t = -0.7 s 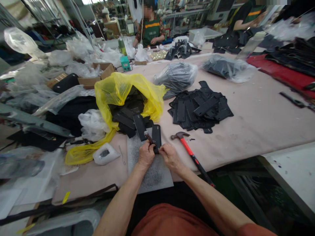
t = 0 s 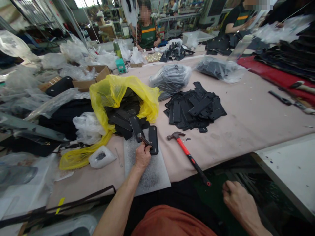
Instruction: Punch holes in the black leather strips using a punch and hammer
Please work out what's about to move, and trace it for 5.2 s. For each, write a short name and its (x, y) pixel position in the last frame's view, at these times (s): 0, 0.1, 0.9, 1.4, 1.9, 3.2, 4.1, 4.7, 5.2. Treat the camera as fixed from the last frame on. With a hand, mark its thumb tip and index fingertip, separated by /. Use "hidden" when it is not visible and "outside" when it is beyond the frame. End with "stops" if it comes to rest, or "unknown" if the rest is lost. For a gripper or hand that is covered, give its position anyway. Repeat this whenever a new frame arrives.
red and black claw hammer: (188, 154) (188, 154) (188, 154) (188, 154) (188, 154) (188, 154) (188, 154) (187, 155) (247, 85)
metal hole punch: (145, 141) (145, 141) (132, 152) (135, 152) (132, 151) (145, 140) (152, 140) (154, 140) (155, 138)
black leather strip: (153, 140) (153, 140) (177, 118) (177, 112) stops
black leather strip: (136, 128) (136, 128) (136, 128) (136, 129) (154, 150) (158, 160) stops
left hand: (149, 145)/(151, 142) (149, 146)/(151, 142) (136, 156)/(139, 153) (136, 156)/(139, 153) (137, 155)/(139, 153) (152, 143)/(154, 141) (154, 143)/(156, 141) stops
right hand: (223, 185)/(224, 189) (213, 174)/(212, 175) (177, 117)/(178, 117) (138, 132)/(141, 129) (157, 150)/(155, 140) (161, 162)/(161, 150) (161, 162)/(160, 149) (186, 156)/(186, 155) (212, 119)/(205, 123)

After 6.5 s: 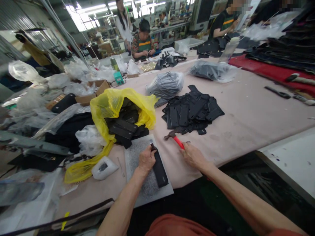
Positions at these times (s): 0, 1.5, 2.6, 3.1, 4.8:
red and black claw hammer: (182, 147) (184, 151) (184, 151) (184, 151) (199, 117)
metal hole punch: (152, 147) (139, 149) (143, 150) (150, 151) (151, 147)
black leather strip: (159, 168) (149, 143) stops
left hand: (154, 151)/(155, 149) (146, 152)/(147, 150) (149, 152)/(151, 150) (151, 153)/(153, 150) (151, 154)/(153, 153)
right hand: (180, 149)/(180, 146) (152, 160)/(151, 143) (156, 158)/(154, 145) (162, 152)/(161, 142) (185, 138)/(187, 143)

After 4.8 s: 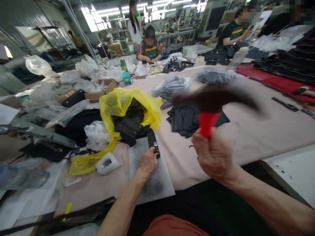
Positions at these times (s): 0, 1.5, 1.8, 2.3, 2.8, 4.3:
red and black claw hammer: (209, 121) (183, 156) stops
metal hole punch: (156, 148) (141, 148) (136, 150) (136, 150) (131, 157) (97, 228)
black leather strip: (153, 142) (154, 143) (152, 139) (179, 116) (179, 116) hidden
left hand: (155, 154)/(156, 154) (148, 151)/(150, 149) (142, 151)/(143, 151) (142, 152)/(143, 151) (137, 158)/(138, 157) (90, 226)/(99, 215)
right hand: (194, 139)/(195, 144) (159, 150)/(160, 144) (150, 148)/(156, 141) (183, 123)/(186, 119) (149, 138)/(148, 137) (122, 166)/(123, 165)

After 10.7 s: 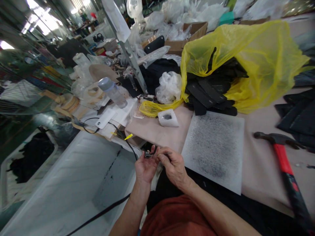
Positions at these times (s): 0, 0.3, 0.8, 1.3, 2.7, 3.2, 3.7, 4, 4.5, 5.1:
metal hole punch: (148, 154) (147, 154) (143, 152) (140, 152) (174, 82) (169, 95) (166, 103) (163, 104) (167, 102) (172, 100)
thin metal needle: (156, 155) (156, 156) (160, 154) (175, 141) (183, 129) stops
left hand: (147, 152)/(149, 149) (146, 152)/(149, 149) (145, 151)/(145, 146) (149, 153)/(146, 149) (175, 124)/(160, 112) (173, 125)/(161, 113) stops
right hand: (162, 155)/(158, 159) (162, 155)/(158, 159) (167, 153)/(165, 156) (175, 139)/(174, 139) (161, 82)/(169, 94) unknown

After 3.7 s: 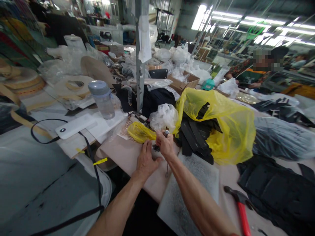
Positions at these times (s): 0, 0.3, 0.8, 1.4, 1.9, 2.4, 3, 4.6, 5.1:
metal hole punch: (163, 136) (161, 137) (166, 137) (172, 137) (173, 135) (167, 137) (175, 140) outside hidden
right hand: (158, 131)/(161, 139) (159, 133)/(157, 130) unknown

